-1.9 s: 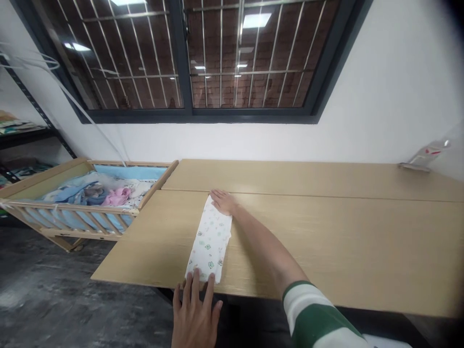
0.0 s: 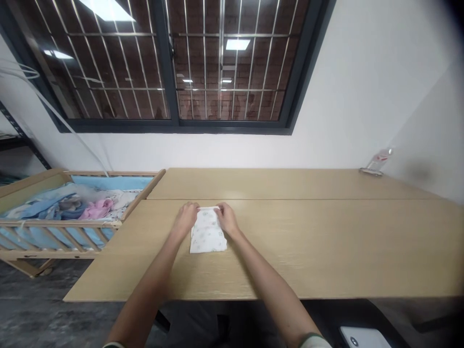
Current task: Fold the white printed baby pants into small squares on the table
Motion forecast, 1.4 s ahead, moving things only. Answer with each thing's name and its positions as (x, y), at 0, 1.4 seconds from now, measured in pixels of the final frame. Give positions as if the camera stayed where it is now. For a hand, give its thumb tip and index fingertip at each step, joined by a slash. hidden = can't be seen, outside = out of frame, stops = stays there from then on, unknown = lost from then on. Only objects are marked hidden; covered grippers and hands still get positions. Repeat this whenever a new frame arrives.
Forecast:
left hand: (198, 208)/(199, 210) (212, 264)/(207, 250)
right hand: (216, 209)/(215, 207) (194, 237)/(187, 228)

